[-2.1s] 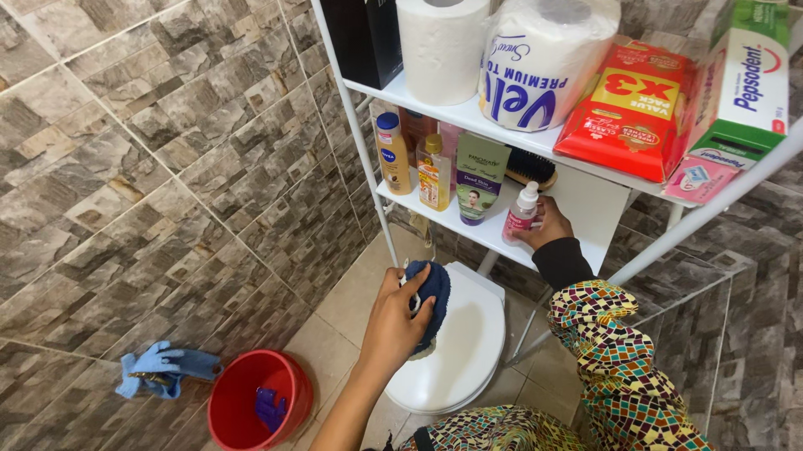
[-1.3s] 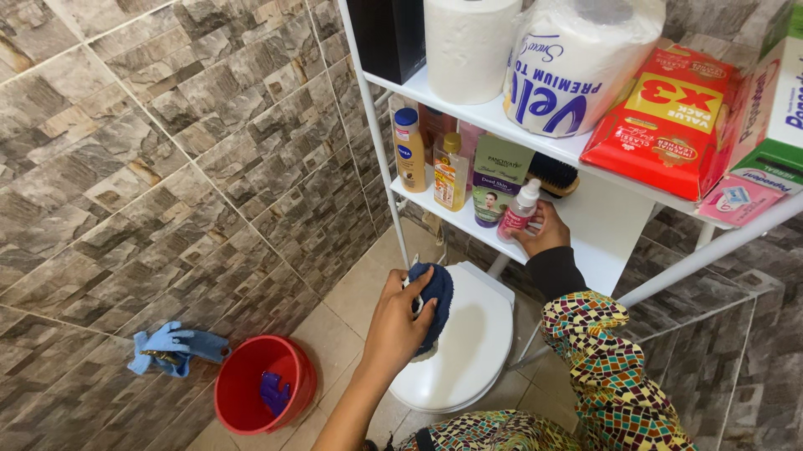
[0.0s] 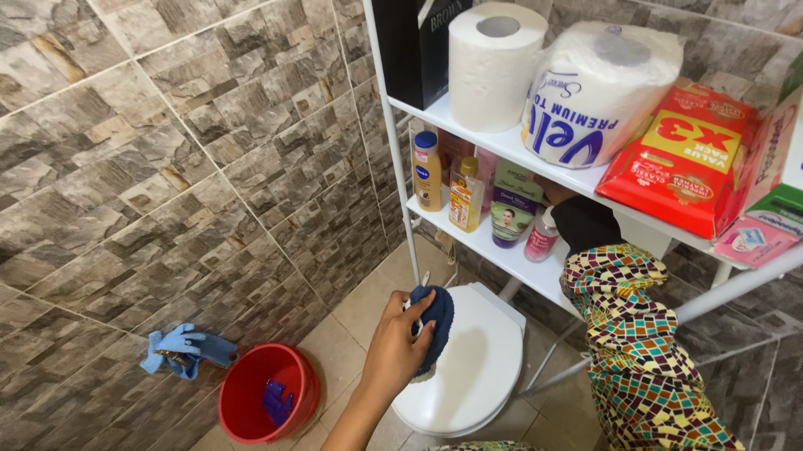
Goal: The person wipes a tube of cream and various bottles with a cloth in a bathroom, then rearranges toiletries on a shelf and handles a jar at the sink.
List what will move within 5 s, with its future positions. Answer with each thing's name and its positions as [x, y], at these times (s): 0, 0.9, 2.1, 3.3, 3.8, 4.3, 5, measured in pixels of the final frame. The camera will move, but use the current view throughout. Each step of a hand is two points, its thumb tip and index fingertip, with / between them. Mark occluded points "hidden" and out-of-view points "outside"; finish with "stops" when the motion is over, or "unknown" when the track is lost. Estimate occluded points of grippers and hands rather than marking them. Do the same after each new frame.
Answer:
dark blue cloth with white trim: [434, 326] [433, 327] [417, 336] [368, 350] [233, 449] outside outside
green and purple cream tube: [514, 205] [514, 205] [541, 210] [530, 183] hidden hidden hidden
left hand: [434, 325]/[432, 294] [433, 328]/[433, 298] [417, 336]/[415, 306] [367, 351]/[359, 321] outside outside outside
right hand: [526, 172]/[551, 144] [574, 264]/[597, 233] [533, 250]/[548, 234] [460, 270]/[477, 242] outside/[254, 425] outside outside

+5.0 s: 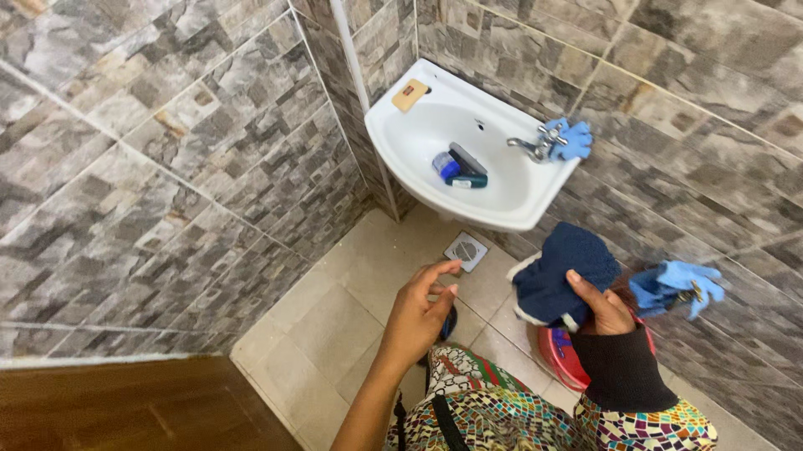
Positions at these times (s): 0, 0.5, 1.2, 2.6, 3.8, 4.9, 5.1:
dark blue cloth with white trim: [565, 274] [542, 148] [512, 233] [534, 226] [569, 248] [457, 220] [454, 230]
clear jar with blue lid: [447, 167] [447, 167] [479, 186] [483, 209] [467, 186] [469, 183] [470, 179]
left hand: [454, 287]/[456, 258] [441, 168]/[448, 151] [463, 198]/[476, 188] [455, 231]/[510, 212] [445, 206]/[497, 198] [479, 169]/[503, 183] [482, 164]/[504, 172]
right hand: [571, 278]/[559, 264] [518, 154]/[537, 151] [494, 234]/[513, 246] [486, 228]/[542, 236] [539, 269]/[573, 272] [448, 231]/[466, 223] [455, 237]/[467, 230]

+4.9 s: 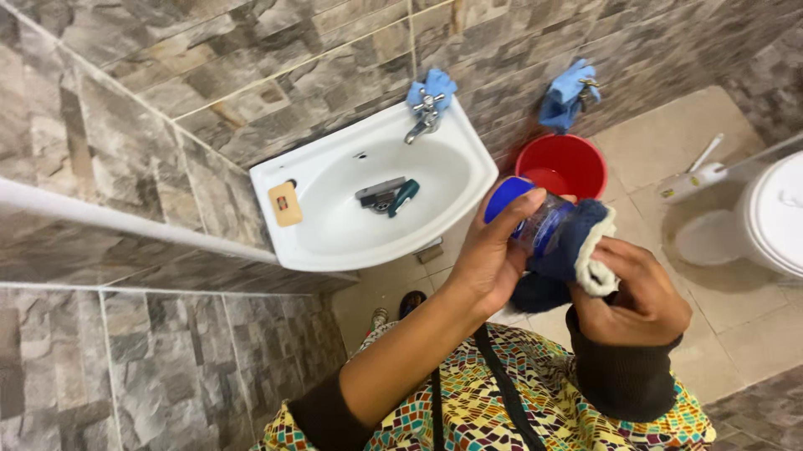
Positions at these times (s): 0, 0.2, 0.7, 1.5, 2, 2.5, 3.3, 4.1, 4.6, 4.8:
dark blue cloth with white trim: [572, 251] [573, 259] [583, 261] [630, 240] [541, 315] [593, 258] [585, 287] [575, 279] [570, 262] [585, 259]
clear jar with blue lid: [527, 214] [530, 211] [545, 207] [567, 235] [578, 249] [568, 225] [596, 219] [553, 323] [540, 248] [549, 270]
left hand: [534, 197]/[540, 182] [536, 192]/[533, 175] [559, 194]/[539, 167] [584, 229]/[578, 203] [585, 265]/[590, 215] [587, 212]/[572, 210] [602, 222]/[579, 181] [563, 317]/[578, 292] [554, 285]/[532, 237] [570, 302]/[548, 248]
right hand: [574, 265]/[593, 245] [579, 262]/[588, 247] [593, 251]/[616, 234] [569, 262]/[610, 204] [625, 245]/[586, 231] [559, 273]/[576, 260] [564, 270]/[592, 223] [573, 301]/[560, 251] [565, 261]/[571, 250] [581, 276]/[579, 243]

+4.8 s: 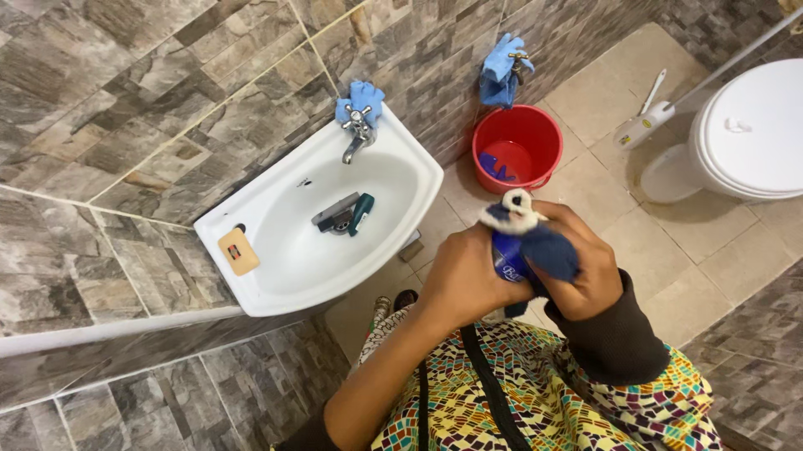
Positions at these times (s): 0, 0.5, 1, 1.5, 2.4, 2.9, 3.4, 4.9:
dark blue cloth with white trim: [537, 243] [542, 239] [522, 247] [524, 303] [559, 378] [668, 366] [796, 383] outside
clear jar with blue lid: [509, 257] [511, 259] [469, 218] [500, 286] [534, 346] [628, 336] [744, 345] [786, 222]
left hand: [534, 286]/[504, 234] [537, 299]/[516, 263] [440, 191]/[492, 195] [519, 284]/[520, 282] [540, 331]/[561, 337] [622, 318]/[635, 318] [745, 346]/[726, 300] outside
right hand: [537, 261]/[529, 228] [530, 260]/[525, 230] [536, 211]/[516, 195] [467, 317]/[523, 248] [504, 353]/[569, 318] [594, 327]/[670, 298] [691, 347]/[789, 305] [749, 236]/outside

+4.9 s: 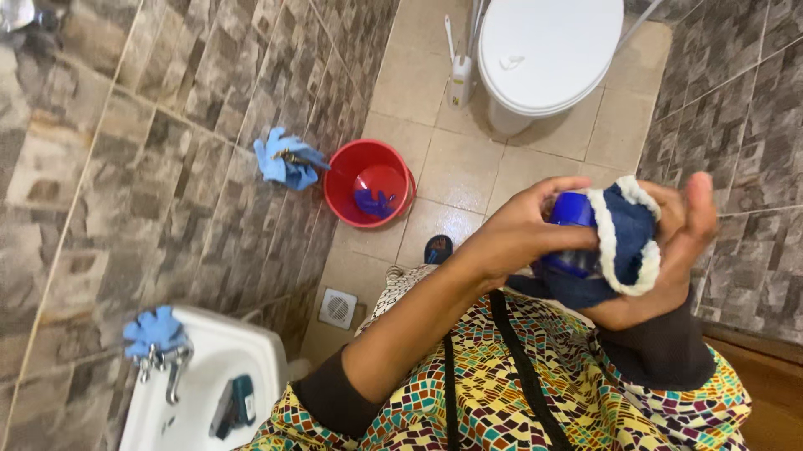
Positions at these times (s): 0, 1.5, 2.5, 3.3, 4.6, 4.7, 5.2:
dark blue cloth with white trim: [615, 244] [677, 254] [776, 191] outside [599, 86] [609, 43] outside
clear jar with blue lid: [573, 233] [645, 210] [748, 156] outside [607, 16] outside outside
left hand: [598, 236]/[594, 185] [652, 214]/[652, 179] [774, 164]/[736, 142] outside/[802, 151] [601, 15]/[611, 29] outside outside
right hand: [554, 265]/[689, 197] [616, 244]/[791, 262] [682, 205]/outside [740, 184]/outside [665, 38]/outside [700, 19]/outside outside

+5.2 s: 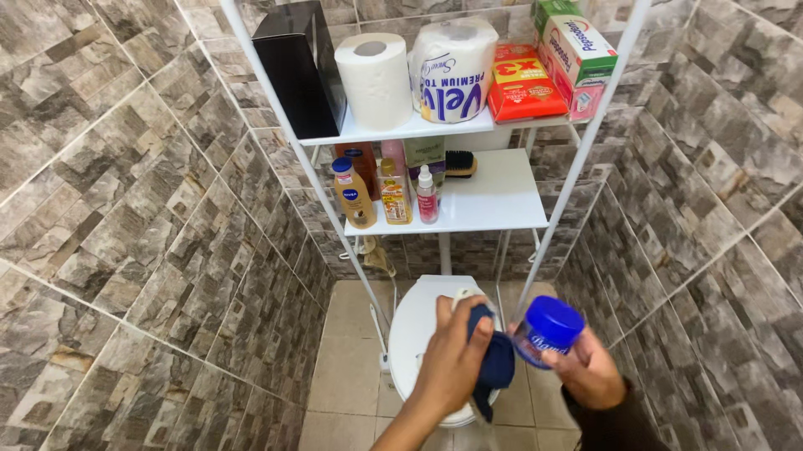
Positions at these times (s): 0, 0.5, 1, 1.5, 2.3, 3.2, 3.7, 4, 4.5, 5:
dark blue cloth with white trim: [491, 357] [438, 317] [411, 342] [392, 402] outside outside outside [463, 427] outside outside
clear jar with blue lid: [547, 332] [498, 230] [462, 215] [469, 195] hidden hidden hidden hidden hidden hidden
white toilet lid: [427, 332] [427, 332] [427, 332] [427, 332] [427, 332] [427, 332] [443, 320] [429, 321] stops
left hand: [491, 319]/[483, 301] [442, 289]/[430, 282] [407, 318]/[401, 313] [389, 368]/[381, 376] outside outside [437, 446]/outside [446, 396]/[455, 413] [447, 427]/[453, 427] outside
right hand: [546, 351]/[540, 310] [514, 241]/[489, 205] [469, 231]/[457, 201] [505, 241]/[505, 227] [432, 403]/[437, 400] [464, 447]/[441, 397] [469, 416]/[452, 379] [468, 362]/[461, 320] [465, 385]/[448, 339] [467, 406]/[445, 375]

